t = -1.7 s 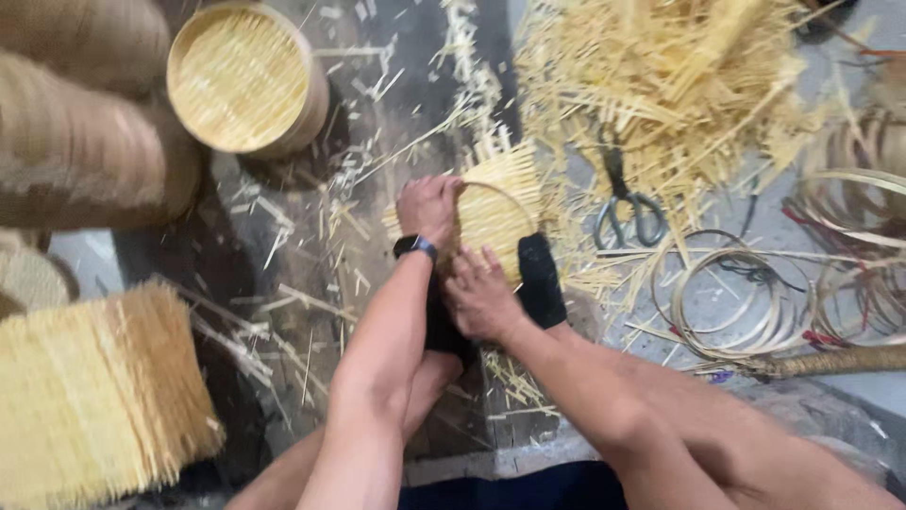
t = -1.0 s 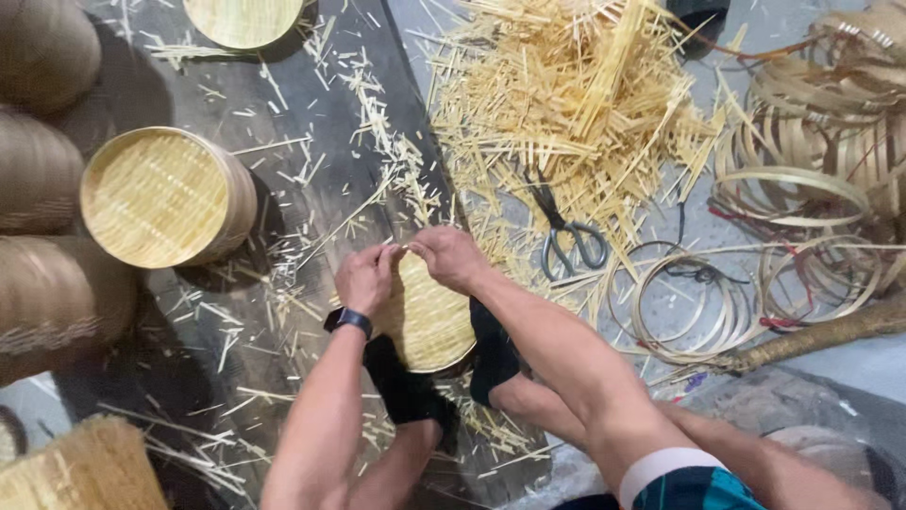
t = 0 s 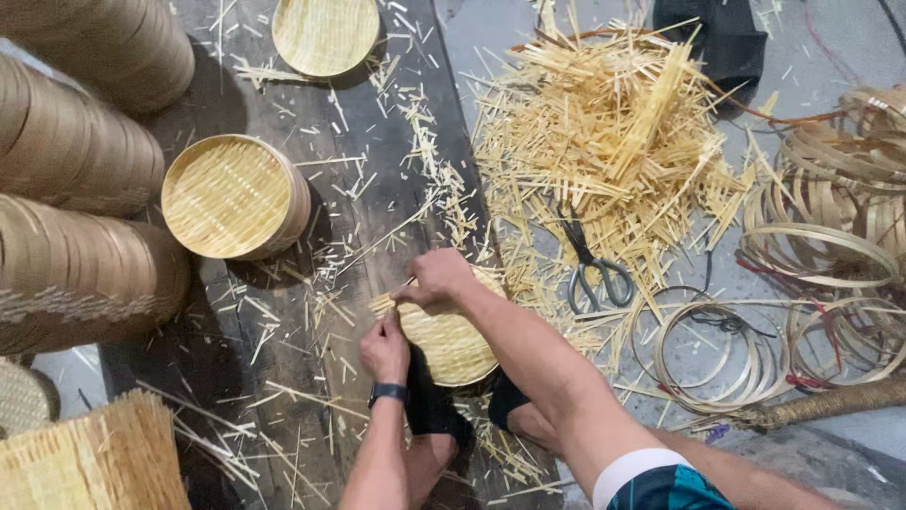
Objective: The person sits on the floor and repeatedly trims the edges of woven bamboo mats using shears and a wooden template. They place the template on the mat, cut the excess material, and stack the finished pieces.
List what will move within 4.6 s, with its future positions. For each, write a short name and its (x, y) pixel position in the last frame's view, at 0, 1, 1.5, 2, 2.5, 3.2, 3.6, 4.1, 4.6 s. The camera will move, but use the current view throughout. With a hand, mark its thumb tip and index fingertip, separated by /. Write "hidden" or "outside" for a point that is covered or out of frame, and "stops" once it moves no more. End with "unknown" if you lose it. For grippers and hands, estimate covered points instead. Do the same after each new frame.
round woven bamboo tray: (450, 326) (447, 315) (480, 331) (459, 320) (470, 318) (471, 319) (453, 317) (448, 317) (445, 323)
round wooden template with handle: hidden (444, 310) (478, 332) (457, 321) (466, 318) (472, 319) (451, 317) (447, 320) (444, 323)
metal shears: (589, 264) (589, 264) (589, 264) (589, 264) (589, 264) (574, 248) (571, 274) (522, 331) (524, 325)
left hand: (390, 311)/(390, 320) (478, 336)/(476, 322) (407, 354)/(403, 349) (362, 349)/(359, 345) (357, 343)/(353, 339) (496, 328)/(429, 310) (475, 318)/(405, 321) stops
right hand: (393, 302)/(424, 292) (686, 350)/(686, 337) (510, 371)/(507, 318) (458, 355)/(425, 303) (465, 346)/(442, 299) (573, 281)/(595, 258) (574, 316)/(574, 303) (510, 344)/(515, 357) (517, 335)/(523, 343)

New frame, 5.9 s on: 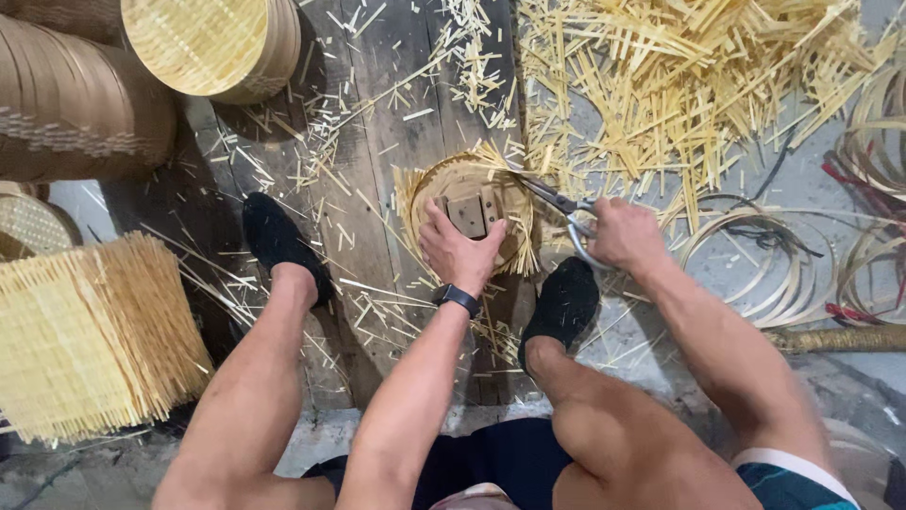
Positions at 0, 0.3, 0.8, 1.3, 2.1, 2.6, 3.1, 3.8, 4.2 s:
metal shears: (569, 208) (554, 195) (563, 195) (564, 193) (546, 190) (544, 188) (547, 185) (551, 187) (540, 186)
left hand: (501, 224)/(425, 199) (501, 229)/(428, 195) (495, 248)/(446, 185) (493, 243)/(442, 182) (502, 240)/(461, 183) (496, 253)/(476, 186) (489, 272)/(498, 200) (502, 246)/(467, 195) (501, 251)/(484, 202)
right hand: (584, 229)/(604, 216) (557, 212)/(590, 198) (573, 206)/(594, 197) (583, 204)/(599, 194) (567, 196)/(585, 188) (566, 194)/(584, 193) (571, 193)/(591, 186) (575, 194)/(591, 184) (558, 193)/(578, 188)

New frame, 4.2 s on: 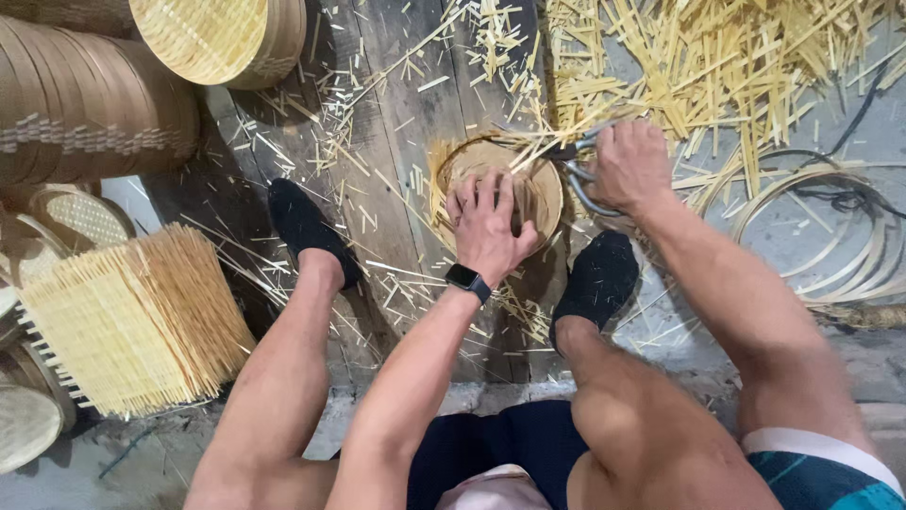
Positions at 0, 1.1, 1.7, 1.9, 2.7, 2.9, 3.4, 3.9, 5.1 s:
round woven bamboo tray: (497, 194) (496, 197) (497, 200) (496, 200) (493, 205) (493, 205) (487, 206) (487, 208) (509, 224)
round wooden template with handle: (498, 195) (497, 200) (500, 203) (499, 203) (495, 205) (494, 205) (489, 207) (488, 211) (507, 230)
metal shears: (569, 153) (580, 167) (587, 154) (561, 153) (583, 162) (563, 157) (568, 171) (556, 163) (679, 102)
left hand: (527, 228)/(506, 177) (519, 234)/(468, 168) (509, 252)/(489, 174) (507, 251)/(490, 171) (512, 247)/(514, 181) (511, 248)/(517, 183) (524, 211)/(478, 174) (521, 233)/(499, 183) (515, 164)/(506, 158)
right hand: (593, 159)/(617, 150) (611, 173)/(630, 171) (620, 154)/(638, 148) (583, 168)/(615, 145) (602, 171)/(628, 156) (571, 172)/(613, 143) (578, 172)/(606, 148) (572, 175)/(605, 146) (558, 211)/(562, 207)

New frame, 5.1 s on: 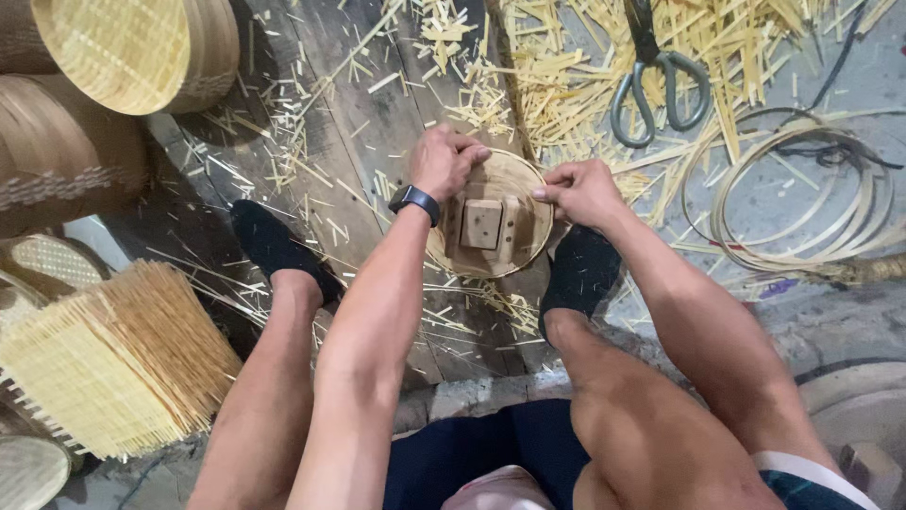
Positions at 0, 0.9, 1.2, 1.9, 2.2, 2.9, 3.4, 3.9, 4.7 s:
round woven bamboo tray: (488, 213) (489, 217) (487, 198) (483, 188) (481, 189) (494, 170) (448, 187) (439, 167) (202, 36)
round wooden template with handle: (487, 220) (489, 221) (482, 189) (481, 190) (479, 190) (513, 196) (517, 213) (616, 134) (609, 132)
left hand: (486, 151)/(477, 145) (426, 211)/(420, 214) (408, 217)/(423, 213) (467, 244)/(472, 254) (462, 242)/(466, 247) (470, 193)/(466, 167) (391, 181)/(395, 165) (396, 226)/(394, 217) (237, 123)/(244, 108)
right hand: (537, 194)/(542, 188) (543, 207)/(550, 204) (547, 199)/(544, 200) (534, 215)/(534, 209) (528, 217)/(535, 211) (501, 217)/(529, 168) (541, 240)/(545, 163) (593, 165)/(664, 85) (596, 164)/(667, 89)

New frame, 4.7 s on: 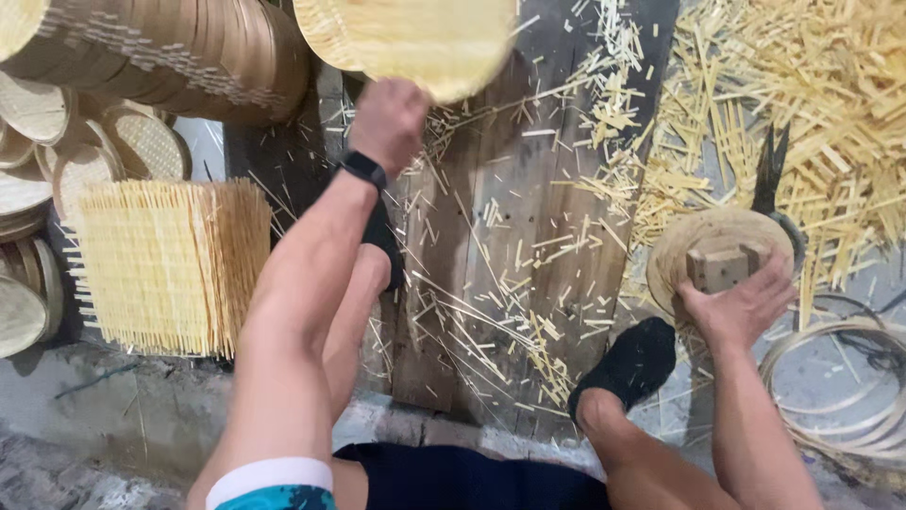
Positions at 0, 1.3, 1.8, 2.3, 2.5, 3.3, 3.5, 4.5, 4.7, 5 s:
round woven bamboo tray: (429, 35) (363, 33) stops
round wooden template with handle: (719, 265) (693, 261) (557, 249) (554, 245) (554, 245) (554, 245) (554, 245) (554, 245) hidden hidden
square woven bamboo mat: (146, 266) (146, 266) (146, 266) (146, 266) (140, 288) (159, 290) (152, 293) (348, 312) (575, 264) (580, 249)
left hand: (407, 113)/(421, 104) (524, 193)/(511, 169) (476, 227)/(467, 213) (199, 283)/(171, 298) (167, 286)/(167, 284) (238, 304)/(200, 306) (242, 316)/(195, 314) (335, 372)/(348, 351) (520, 351)/(541, 332) (504, 265)/(487, 239)
right hand: (682, 283)/(779, 252) (703, 292)/(735, 245) (610, 285)/(603, 287) (629, 294)/(625, 292) (628, 294)/(625, 291) (624, 295)/(620, 290) (626, 293)/(622, 288) (639, 284)/(619, 279) (676, 282)/(637, 268) (628, 274)/(636, 257)

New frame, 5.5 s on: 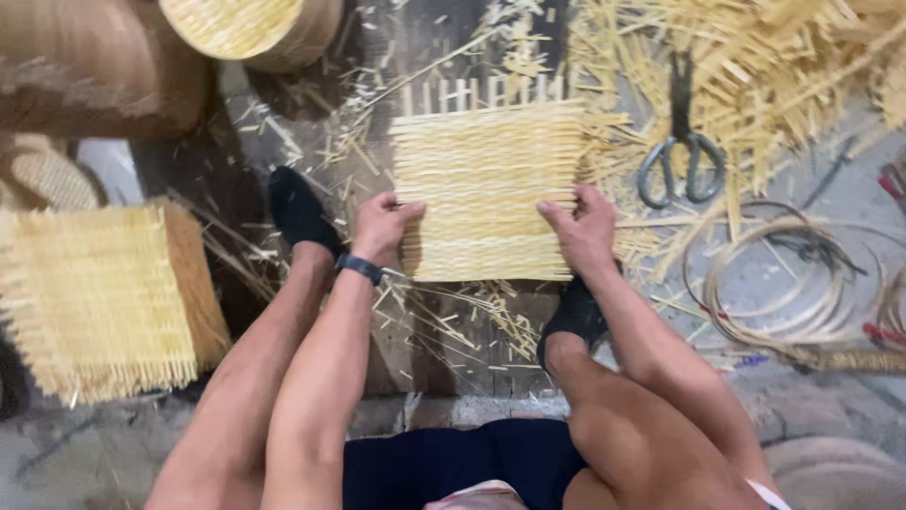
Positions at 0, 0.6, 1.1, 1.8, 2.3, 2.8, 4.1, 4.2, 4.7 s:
square woven bamboo mat: (488, 188) (490, 183) (506, 193) stops
thin bamboo hoop: hidden outside outside (646, 251) (559, 303) (523, 309) (518, 269) (511, 267) (522, 303)
left hand: (421, 206)/(414, 200) (412, 204)/(399, 191) (342, 183)/(319, 173) (446, 218)/(480, 202) (450, 219)/(471, 243) (474, 230)/(507, 243) (401, 220)/(421, 243) (388, 218)/(410, 243) (428, 214)/(442, 241)
right hand: (543, 204)/(553, 193) (778, 252)/(821, 254) outside (883, 186)/(746, 204) (694, 165)/(648, 186) (575, 228)/(606, 162) (708, 192)/(627, 205) (677, 203)/(622, 220) (645, 205)/(635, 253)

